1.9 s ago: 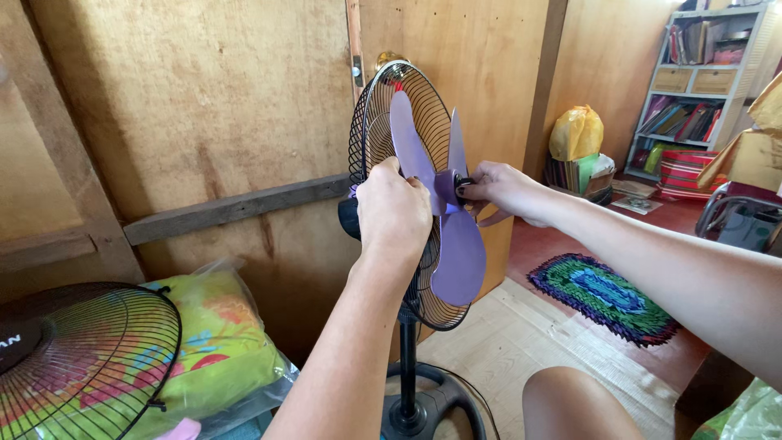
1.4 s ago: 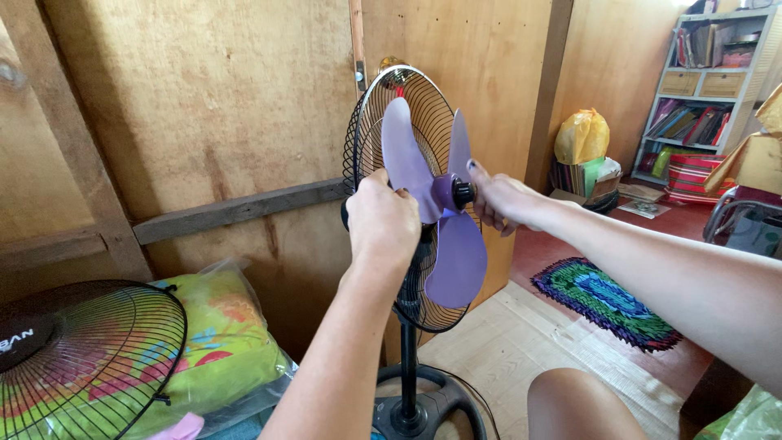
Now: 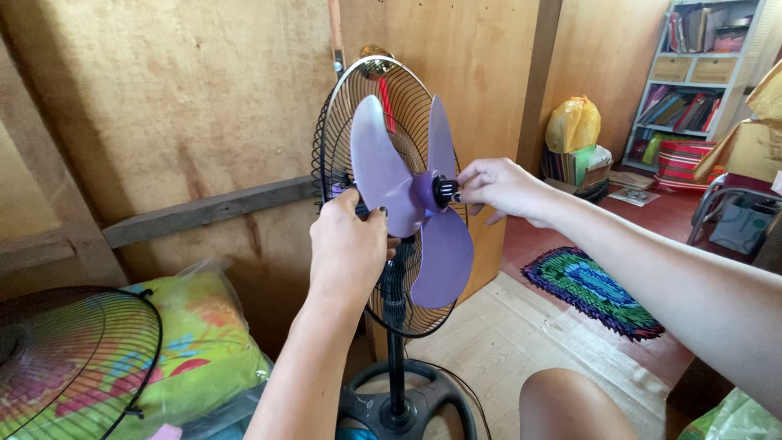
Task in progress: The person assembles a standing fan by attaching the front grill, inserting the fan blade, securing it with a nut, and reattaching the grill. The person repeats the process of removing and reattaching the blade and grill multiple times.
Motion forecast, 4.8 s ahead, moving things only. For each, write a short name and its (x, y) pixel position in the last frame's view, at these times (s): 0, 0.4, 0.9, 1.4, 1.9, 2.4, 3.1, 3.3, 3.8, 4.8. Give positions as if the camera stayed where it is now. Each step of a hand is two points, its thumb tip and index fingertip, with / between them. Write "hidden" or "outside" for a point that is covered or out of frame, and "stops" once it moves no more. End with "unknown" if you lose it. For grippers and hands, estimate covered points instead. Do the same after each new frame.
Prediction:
black blade retaining nut: (445, 191) (447, 186) (444, 186) (458, 180) (427, 141) (130, 213) outside outside outside hidden
black standing fan with rear grill: (391, 220) (393, 200) (390, 200) (387, 202) (367, 238) stops
left hand: (379, 211)/(380, 204) (386, 212)/(387, 209) (386, 217)/(388, 216) (387, 220)/(385, 218) (345, 184)/(336, 181) (88, 228)/(110, 206) outside outside outside (287, 189)/(283, 198)
right hand: (460, 192)/(458, 188) (459, 192)/(455, 178) (453, 185)/(452, 187) (458, 184)/(458, 183) (439, 161)/(410, 135) (191, 183)/(182, 242) outside (18, 357)/(5, 363) (119, 351)/(113, 360) (415, 166)/(402, 163)

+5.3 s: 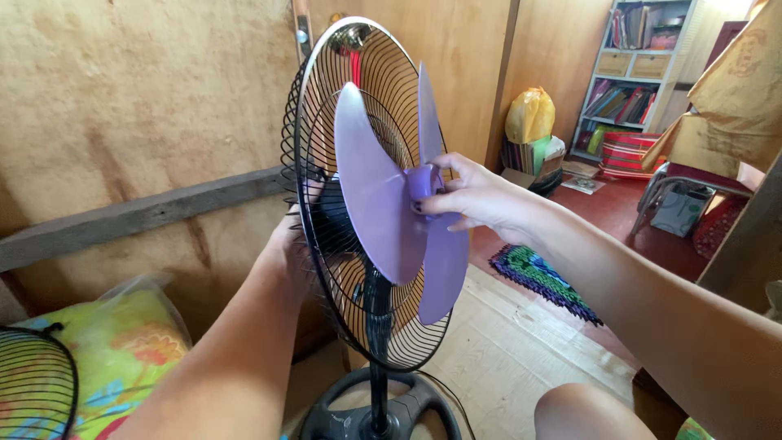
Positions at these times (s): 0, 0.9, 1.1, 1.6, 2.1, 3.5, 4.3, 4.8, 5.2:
purple three-blade fan propeller: (423, 189) (461, 201) (446, 202) (458, 205) (463, 199) (443, 198) (616, 181) (620, 209) (557, 216)
black standing fan with rear grill: (348, 218) (376, 222) (357, 220) (370, 216) (377, 213) (362, 218) (368, 210) (363, 207) (378, 217)
left hand: (323, 179)/(358, 195) (360, 179)/(375, 190) (364, 176)/(383, 190) (363, 176)/(382, 187) (370, 173)/(372, 192) (328, 192)/(319, 218) (320, 186)/(337, 181) (318, 180)/(335, 176) (324, 181)/(339, 191)
right hand: (421, 200)/(425, 171) (455, 199)/(459, 183) (448, 203)/(450, 184) (460, 208)/(467, 180) (457, 202)/(461, 180) (444, 195)/(443, 180) (612, 177)/(585, 156) (626, 195)/(604, 191) (567, 181)/(546, 179)

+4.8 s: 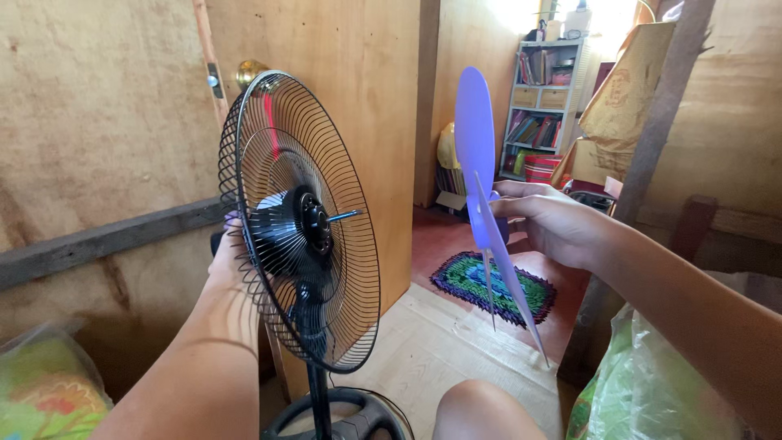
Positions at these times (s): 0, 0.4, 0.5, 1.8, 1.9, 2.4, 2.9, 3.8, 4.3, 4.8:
purple three-blade fan propeller: (486, 220) (446, 224) (435, 221) (244, 248) (202, 246) (16, 286) (37, 368) (27, 393) (29, 392) outside
black standing fan with rear grill: (293, 232) (306, 241) (298, 243) (302, 236) stops
left hand: (249, 211)/(266, 206) (254, 211)/(269, 219) (249, 208)/(262, 216) outside unknown
right hand: (492, 208)/(479, 206) (445, 200)/(434, 199) (433, 196)/(421, 194) (305, 273)/(291, 243) (282, 320)/(268, 292) (105, 388)/(66, 352) (83, 347)/(40, 350) (160, 359)/(127, 343) (187, 366)/(162, 344) outside

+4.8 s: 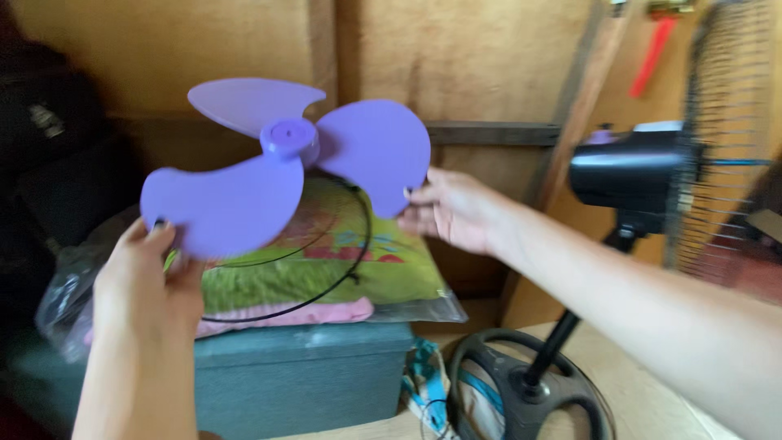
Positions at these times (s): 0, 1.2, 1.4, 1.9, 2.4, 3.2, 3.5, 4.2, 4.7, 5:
purple three-blade fan propeller: (290, 141) (241, 162) (251, 158) (267, 156) stops
black standing fan with rear grill: (654, 174) (654, 174) (654, 174) (654, 174) (654, 174) (675, 178) (648, 178) (649, 170) stops
left hand: (167, 227)/(160, 210) (190, 217)/(150, 216) (198, 213)/(158, 212) (142, 207)/(122, 224) (227, 143)/(194, 127) (717, 142)/(665, 101) (700, 160)/(652, 122) (683, 166)/(681, 169) (618, 171)/(697, 169) (613, 187)/(702, 186)
right hand: (410, 192)/(395, 177) (322, 158)/(320, 159) (332, 162)/(329, 162) (332, 146)/(346, 145) (501, 97)/(499, 56) (772, 174)/(759, 168) (743, 177)/(730, 176) (762, 171)/(749, 172) outside/(767, 193) outside

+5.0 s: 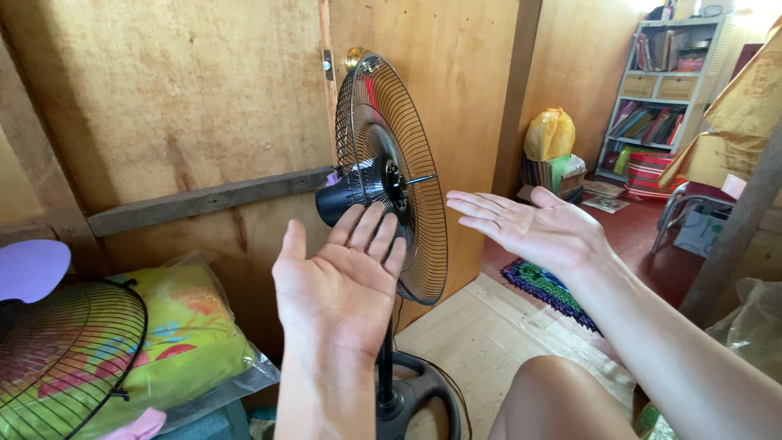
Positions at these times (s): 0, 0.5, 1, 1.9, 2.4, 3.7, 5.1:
purple three-blade fan propeller: (18, 275) (18, 275) (18, 275) outside outside (378, 192) (474, 170)
left hand: (290, 223)/(368, 199) (256, 234)/(336, 204) (61, 286)/(158, 246) outside outside (35, 432)/(110, 339) (326, 188)/(330, 191)
right hand: (534, 186)/(459, 196) (528, 173)/(453, 189) (446, 136)/(402, 131) (220, 222)/(187, 230) (132, 203)/(111, 212) (335, 290)/(363, 164) (469, 178)/(461, 166)

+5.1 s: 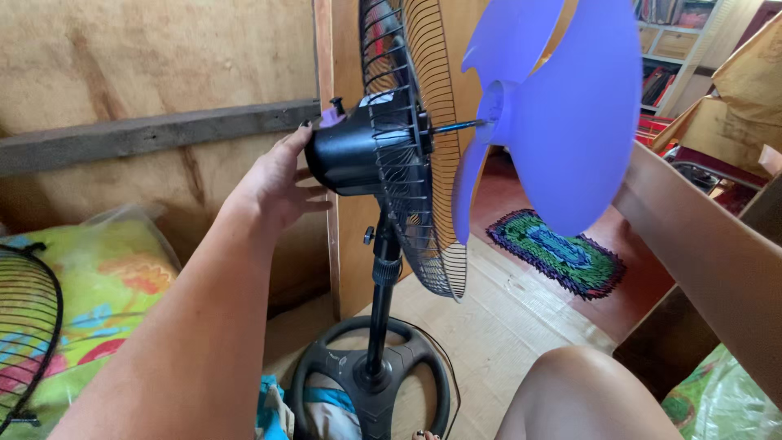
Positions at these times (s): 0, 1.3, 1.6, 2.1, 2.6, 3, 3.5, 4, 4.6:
purple three-blade fan propeller: (513, 112) (495, 118) (484, 124) (474, 117) (458, 126) stops
left hand: (309, 123)/(312, 130) (326, 125)/(313, 117) (326, 127)/(314, 120) (334, 123)/(332, 111) (315, 122)/(296, 131) (287, 89)/(298, 104) (226, 99)/(263, 122) outside outside
right hand: (519, 121)/(502, 104) (517, 137)/(501, 84) (501, 136)/(484, 101) (488, 143)/(470, 99) (479, 133)/(493, 102) (519, 125)/(491, 143) (612, 82)/(521, 133) (205, 172)/(192, 213) (143, 285)/(132, 304)

